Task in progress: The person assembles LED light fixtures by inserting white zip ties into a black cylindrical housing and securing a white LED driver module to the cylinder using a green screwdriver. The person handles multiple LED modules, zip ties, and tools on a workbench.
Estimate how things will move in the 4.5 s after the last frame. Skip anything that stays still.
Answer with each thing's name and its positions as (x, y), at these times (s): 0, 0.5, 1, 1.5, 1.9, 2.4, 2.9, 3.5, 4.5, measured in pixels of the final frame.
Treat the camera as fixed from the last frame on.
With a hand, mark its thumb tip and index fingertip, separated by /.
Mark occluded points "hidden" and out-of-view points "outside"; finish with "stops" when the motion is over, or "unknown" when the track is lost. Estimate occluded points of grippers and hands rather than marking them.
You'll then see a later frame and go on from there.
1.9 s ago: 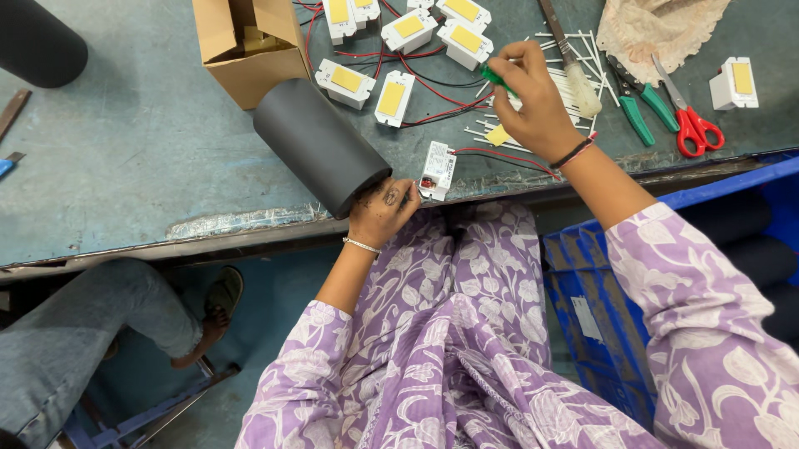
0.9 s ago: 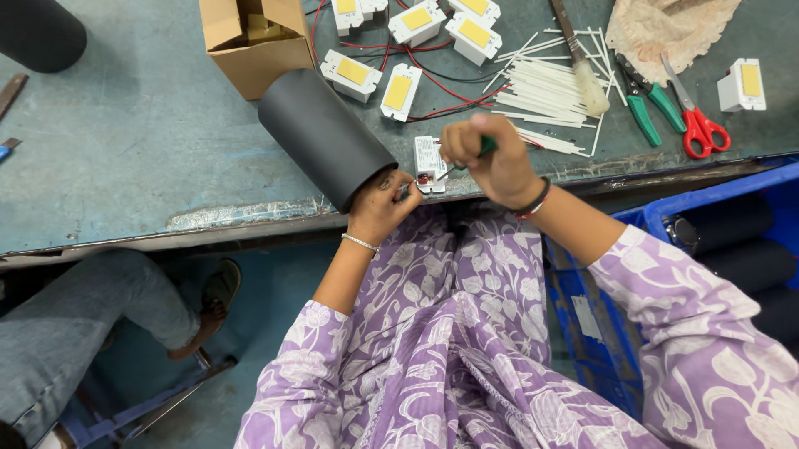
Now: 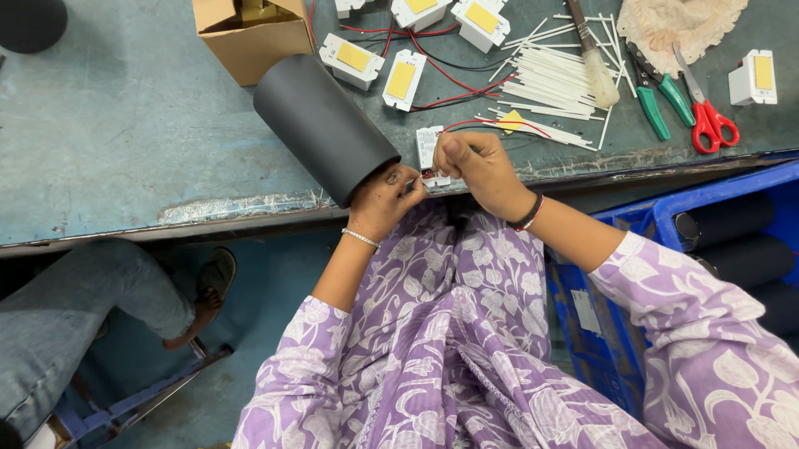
left hand: (420, 182)/(415, 180) (420, 183)/(413, 182) (435, 207)/(435, 198) (438, 204)/(447, 194) (432, 186)/(436, 173) (423, 185)/(419, 180) stops
right hand: (452, 142)/(459, 174) (441, 152)/(451, 179) (472, 144)/(465, 154) (465, 155)/(468, 178) (449, 142)/(440, 158) (450, 138)/(462, 170) (450, 138)/(463, 170) (457, 133)/(474, 166) (457, 133)/(474, 167)

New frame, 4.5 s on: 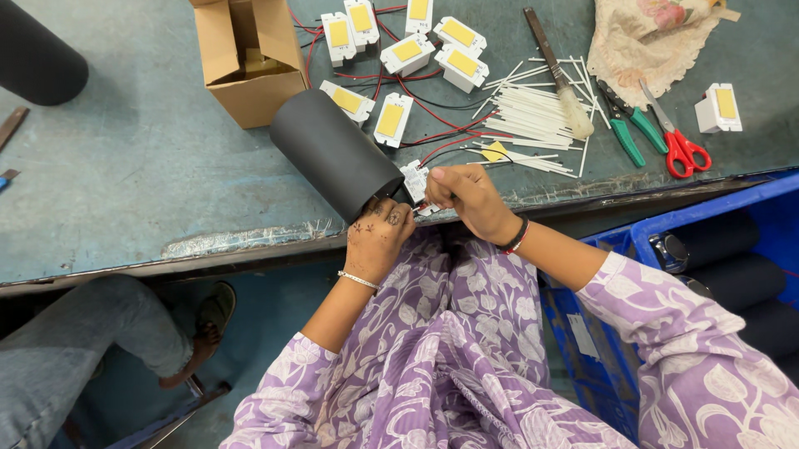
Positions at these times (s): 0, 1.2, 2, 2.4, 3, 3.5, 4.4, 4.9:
white LED driver module with wires: (418, 186) (418, 186) (417, 199) (406, 236) (417, 239) (411, 254) (400, 266) (398, 265)
green screwdriver: hidden (482, 153) (496, 118) stops
yellow adhesive backing paper: hidden hidden hidden hidden (412, 243) (335, 235) (432, 142) (480, 96)
yellow backing paper scrap: (494, 151) (494, 151) (494, 151) (494, 151) (494, 151) (494, 151) (471, 114) (456, 89)
left hand: (411, 216)/(406, 213) (409, 231)/(411, 217) (437, 271)/(425, 245) (407, 266)/(395, 245) (420, 272)/(416, 263) (335, 239)/(333, 238) (491, 148)/(493, 144) (464, 115)/(460, 117)
right hand: (439, 170)/(456, 201) (485, 156)/(484, 147) (430, 214)/(413, 210) (426, 267)/(406, 229) (432, 248)/(411, 228) (430, 264)/(405, 245) (425, 281)/(400, 258) (424, 281)/(400, 256)

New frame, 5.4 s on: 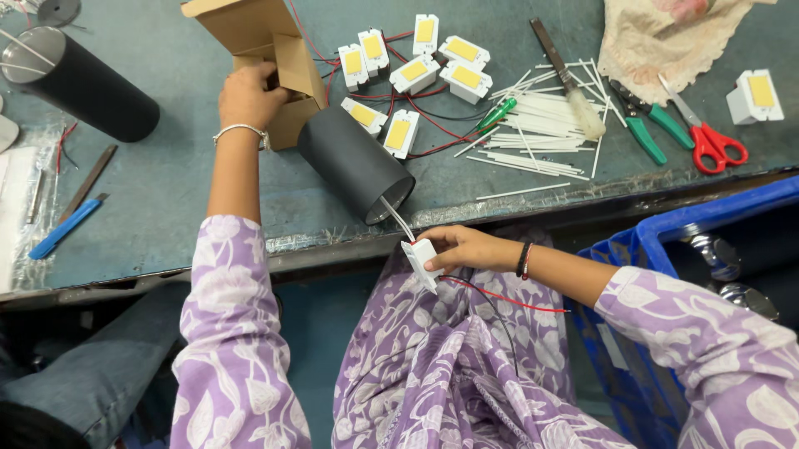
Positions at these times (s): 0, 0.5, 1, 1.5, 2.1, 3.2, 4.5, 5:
black cylindrical housing: (356, 165) (366, 150) (414, 202) (420, 200) (411, 183) (440, 190) (428, 191) (430, 195)
white LED driver module with wires: (422, 262) (432, 246) (468, 203) (456, 206) (416, 185) (436, 191) (422, 189) (425, 185)
metal file with whitish handle: (569, 82) (569, 82) (569, 82) (569, 82) (569, 82) (569, 82) hidden (495, 98)
left hand: (280, 83)/(275, 66) (380, 187)/(396, 150) (381, 168)/(393, 144) (411, 180)/(417, 174) (406, 181)/(412, 199) (448, 230)/(420, 199) (427, 200)/(380, 147) (428, 200)/(406, 155)
right hand: (430, 267)/(411, 248) (438, 253)/(417, 233) (492, 201)/(463, 180) (471, 206)/(450, 190) (428, 204)/(428, 192) (480, 121)/(475, 117) (422, 101)/(432, 155) (453, 91)/(479, 129)

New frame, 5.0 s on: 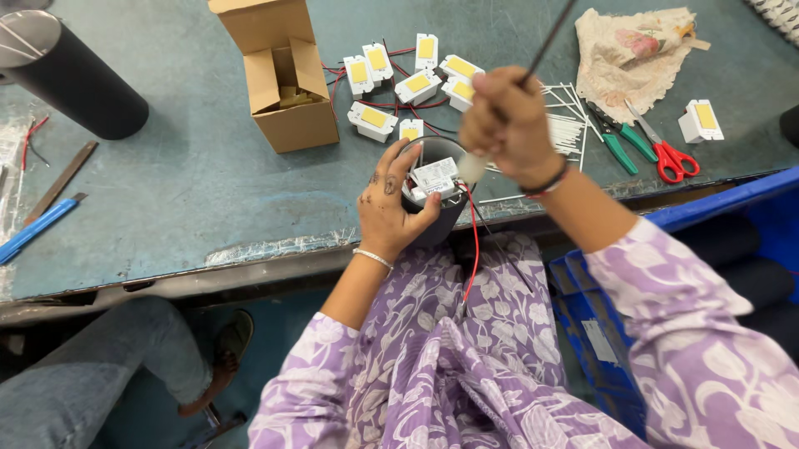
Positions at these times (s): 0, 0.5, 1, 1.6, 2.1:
black cylindrical housing: (433, 190) (435, 184) (441, 186) (447, 170) (443, 166)
white LED driver module with wires: (436, 178) (437, 172) (443, 173) (448, 168) (444, 166)
metal file with whitish handle: (514, 94) (499, 138) (495, 158) (483, 144) (483, 144)
left hand: (438, 193)/(417, 148) (449, 189)/(427, 152) (463, 199)/(428, 159) (439, 208)/(434, 187) (427, 215)/(432, 189)
right hand: (477, 84)/(499, 121) (488, 168)/(503, 173) (491, 169)/(484, 152) (456, 243)/(462, 214) (461, 228)/(460, 218)

